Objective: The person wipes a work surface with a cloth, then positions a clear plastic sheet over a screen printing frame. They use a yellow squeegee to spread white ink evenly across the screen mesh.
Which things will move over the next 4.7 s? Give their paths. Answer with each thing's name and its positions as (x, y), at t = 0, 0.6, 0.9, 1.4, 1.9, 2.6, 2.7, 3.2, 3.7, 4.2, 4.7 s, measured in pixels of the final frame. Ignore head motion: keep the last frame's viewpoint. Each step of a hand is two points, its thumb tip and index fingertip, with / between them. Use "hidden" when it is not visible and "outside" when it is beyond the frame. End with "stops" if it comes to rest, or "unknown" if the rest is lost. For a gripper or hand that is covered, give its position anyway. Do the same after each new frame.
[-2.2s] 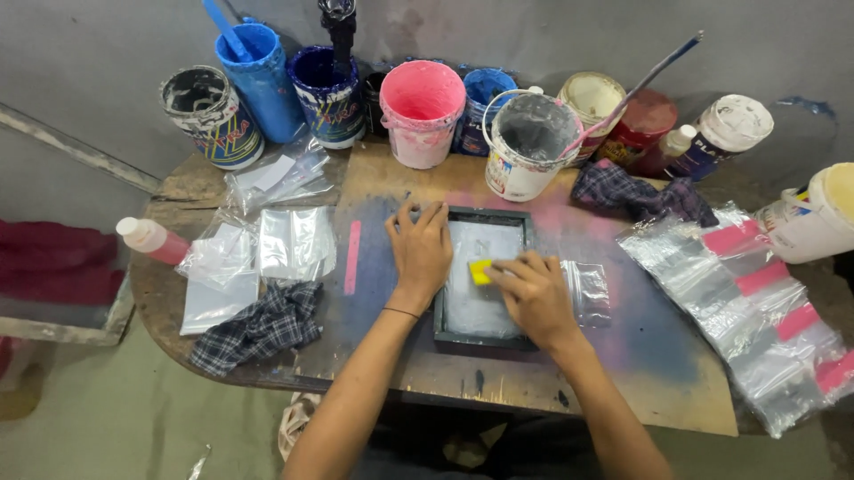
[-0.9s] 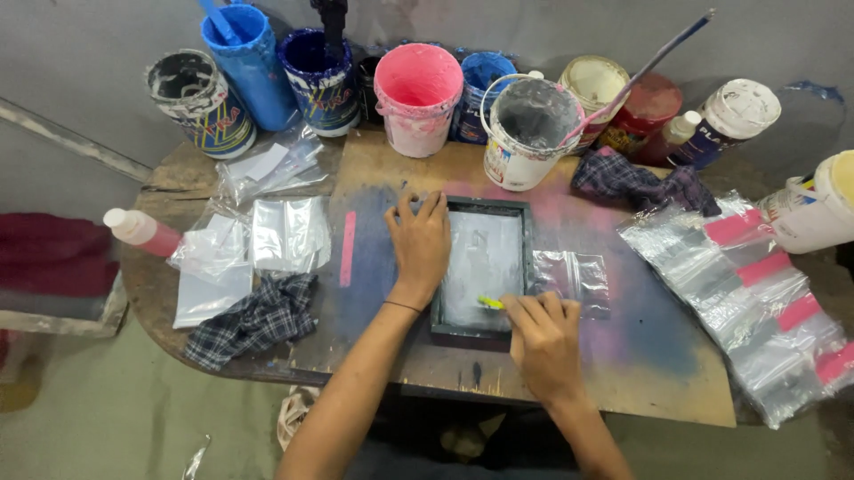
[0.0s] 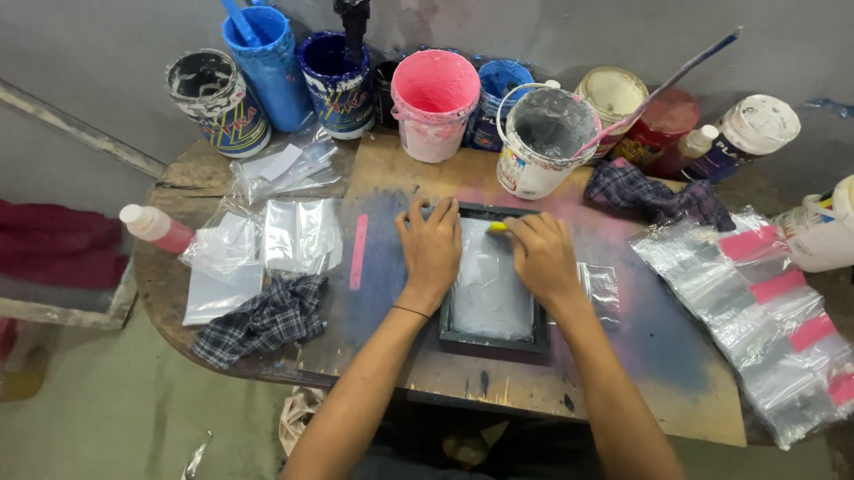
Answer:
yellow squeegee: (498, 227) (493, 312) (495, 256) (502, 285) (477, 235) (494, 244) (493, 234) (486, 306) (489, 270) (500, 248) (505, 268)
right hand: (510, 232)/(504, 225) (516, 318)/(502, 310) (509, 264)/(500, 256) (525, 294)/(512, 287) (491, 240)/(482, 237) (513, 243)/(503, 240) (512, 231)/(500, 231) (511, 309)/(496, 303) (510, 280)/(493, 272) (519, 254)/(508, 251) (532, 279)/(515, 270)

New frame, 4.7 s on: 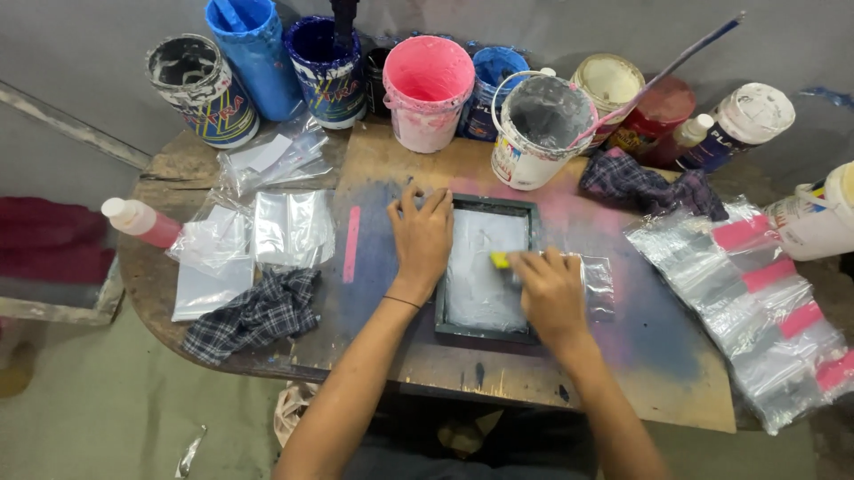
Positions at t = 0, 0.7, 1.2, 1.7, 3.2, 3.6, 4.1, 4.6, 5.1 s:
yellow squeegee: (500, 260) (482, 220) (486, 302) (483, 261) (491, 251) (482, 297) (498, 227) (486, 302) (483, 249)
right hand: (527, 270)/(510, 262) (500, 223)/(488, 217) (511, 304)/(494, 297) (506, 272)/(491, 264) (513, 259)/(497, 247) (505, 311)/(487, 300) (513, 229)/(505, 226) (509, 307)/(494, 302) (499, 255)/(489, 252)

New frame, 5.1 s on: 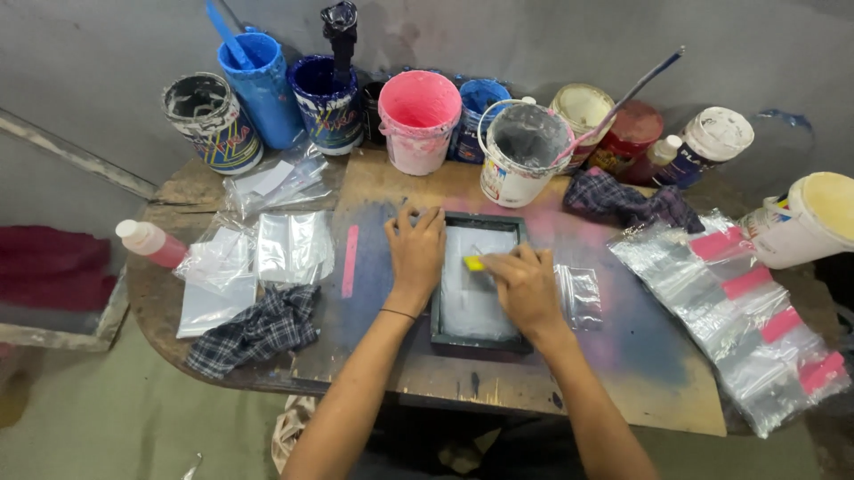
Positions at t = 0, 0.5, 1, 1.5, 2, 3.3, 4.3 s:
yellow squeegee: (474, 263) (480, 307) (492, 258) (490, 298) (485, 317) (480, 259) (486, 233)
right hand: (489, 267)/(479, 265) (499, 308)/(488, 307) (516, 263)/(501, 256) (511, 304)/(501, 297) (501, 326)/(493, 322) (494, 265)/(485, 258) (501, 236)/(493, 231)

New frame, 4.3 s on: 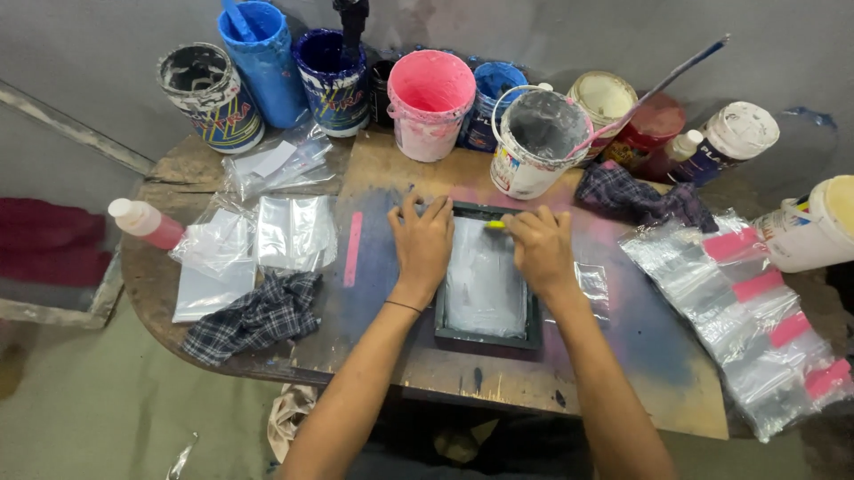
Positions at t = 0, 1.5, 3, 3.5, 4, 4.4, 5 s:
yellow squeegee: (495, 225) (483, 221) (490, 301) (488, 246) (492, 278) (484, 269) (484, 240)
right hand: (511, 229)/(503, 224) (496, 222)/(490, 216) (513, 306)/(498, 302) (503, 250)/(494, 245) (509, 283)/(501, 281) (500, 282)/(492, 275) (499, 244)/(493, 241)

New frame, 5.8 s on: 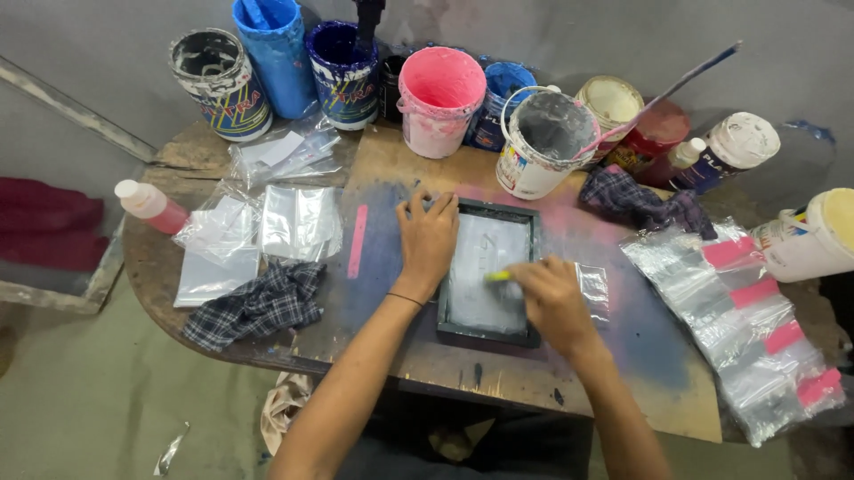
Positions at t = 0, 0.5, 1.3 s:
yellow squeegee: (499, 276) (498, 269) (486, 251)
right hand: (517, 278)/(503, 276) (523, 278)/(504, 272) (503, 258)/(491, 254)

